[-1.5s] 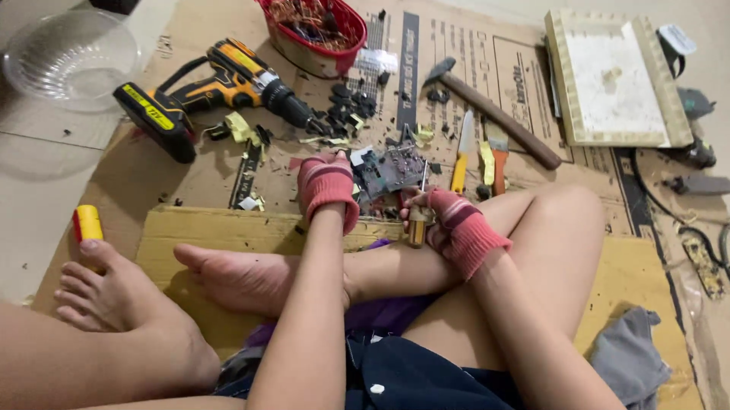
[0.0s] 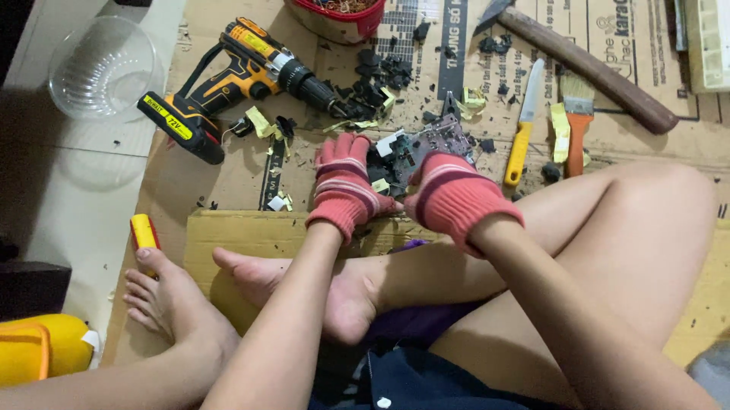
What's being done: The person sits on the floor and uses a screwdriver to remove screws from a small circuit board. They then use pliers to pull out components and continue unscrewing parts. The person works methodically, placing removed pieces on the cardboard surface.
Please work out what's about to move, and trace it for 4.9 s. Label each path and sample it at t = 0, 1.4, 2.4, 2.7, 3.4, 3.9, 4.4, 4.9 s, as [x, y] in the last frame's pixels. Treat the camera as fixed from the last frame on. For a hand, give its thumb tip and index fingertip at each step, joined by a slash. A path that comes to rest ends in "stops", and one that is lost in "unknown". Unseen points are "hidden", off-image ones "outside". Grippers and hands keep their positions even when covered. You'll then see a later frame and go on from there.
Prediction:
small circuit board: [424, 150] [422, 154] [418, 146] [415, 135] [412, 113] [406, 113] [412, 122] [405, 121]
small amber-handled screwdriver: hidden hidden hidden [406, 188] [407, 153] [404, 153] [427, 149] [452, 145]
left hand: [395, 207]/[370, 147] [394, 203]/[367, 145] [396, 196]/[365, 137] [396, 182]/[364, 128] [382, 156]/[356, 126] [386, 152]/[359, 125] [382, 162]/[356, 143] [388, 163]/[369, 118]
right hand: [412, 209]/[412, 196] [394, 198]/[409, 207] [395, 230]/[402, 208] [404, 204]/[404, 185] [407, 172]/[412, 154] [404, 167]/[408, 149] [386, 158]/[394, 154] [405, 157]/[404, 158]

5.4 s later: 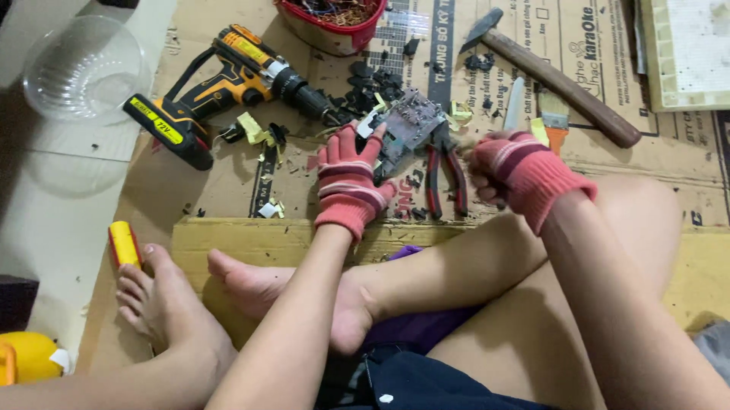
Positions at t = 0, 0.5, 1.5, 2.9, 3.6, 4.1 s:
small amber-handled screwdriver: [468, 148] [525, 152] stops
red and black pliers: [444, 165] [444, 164] [481, 119] [429, 164] [414, 168] [412, 194]
left hand: [390, 191]/[377, 131] [387, 182]/[380, 148] [386, 185]/[382, 156] [384, 187]/[378, 154] [388, 182]/[372, 117] [392, 180]/[362, 123]
right hand: [467, 167]/[461, 155] [463, 166]/[469, 142] [474, 152]/[459, 119] [442, 193]/[446, 176] [431, 199]/[437, 189] [432, 195]/[420, 188]

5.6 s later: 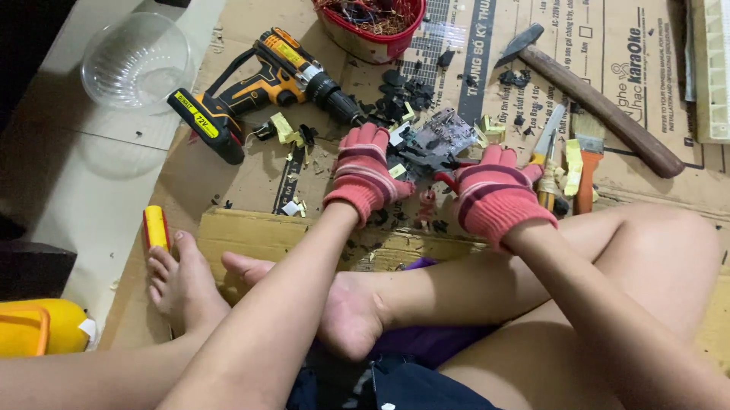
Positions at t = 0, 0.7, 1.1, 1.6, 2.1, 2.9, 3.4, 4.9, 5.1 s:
small circuit board: [436, 141] [429, 145] [426, 147] [426, 147] [434, 153] [441, 155] [439, 155] [437, 148] [439, 144]
small amber-handled screwdriver: [549, 180] [549, 180] [537, 187] [523, 195] [510, 203] [492, 172] [449, 183] [440, 161] [435, 164]
red and black pliers: [447, 174] [548, 128] [542, 132] stops
left hand: [412, 189]/[384, 136] [401, 170]/[383, 135] [390, 168]/[383, 144] [392, 175]/[380, 145] [405, 194]/[386, 142] [420, 144]/[402, 164] [414, 141]/[398, 162] [412, 135]/[400, 158] [410, 135]/[399, 158]
right hand: [451, 203]/[464, 181] [482, 180]/[505, 169] [491, 172]/[514, 169] [518, 165]/[536, 171] [475, 188]/[474, 182] [450, 207]/[460, 186] [436, 198]/[441, 191] [426, 187]/[419, 191] [422, 188]/[418, 186]

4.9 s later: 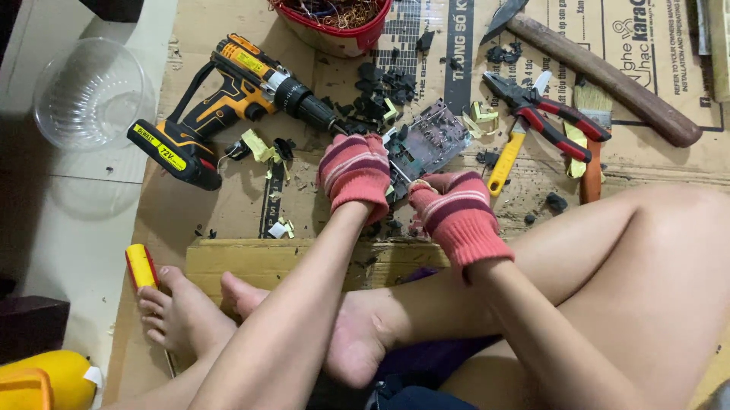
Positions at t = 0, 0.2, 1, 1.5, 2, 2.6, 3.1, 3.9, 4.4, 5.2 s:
small amber-handled screwdriver: [417, 188] [417, 187] [425, 192] [420, 193] [416, 193] [408, 199] [394, 211] [425, 194] [420, 191] [405, 190]
left hand: [395, 135]/[386, 160] [393, 135]/[385, 161] [392, 131]/[387, 157] [388, 134]/[384, 159] [381, 137]/[381, 162] [375, 128]/[378, 154] [379, 129]/[379, 156] [381, 124]/[383, 152] [378, 120]/[383, 148] [364, 133]/[372, 158]
right hand: [415, 193]/[410, 195] [412, 193]/[409, 188] [423, 197]/[424, 190] [409, 196]/[410, 189] [415, 200]/[412, 190] [399, 198]/[407, 197] [385, 201]/[405, 196] [434, 203]/[428, 193] [406, 201]/[408, 189] [399, 189]/[405, 190]

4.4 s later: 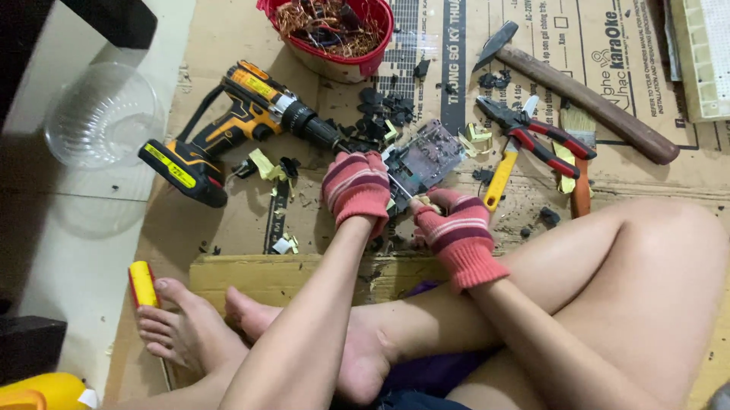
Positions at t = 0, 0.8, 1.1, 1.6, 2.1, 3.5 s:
small circuit board: [420, 162] [412, 155] [410, 154] [410, 152] [412, 151] [443, 180]
small amber-handled screwdriver: [420, 204] [405, 203] [419, 191] [409, 204] [401, 192] [464, 222]
left hand: [378, 137]/[383, 164] [364, 149]/[372, 173] [363, 146]/[373, 170] [364, 141]/[375, 166] [367, 132]/[378, 158] [382, 151]/[394, 178]
right hand: [407, 213]/[408, 202] [400, 201]/[405, 203] [409, 196]/[417, 191] [400, 189]/[397, 202] [399, 184]/[404, 190] [469, 234]/[454, 225]

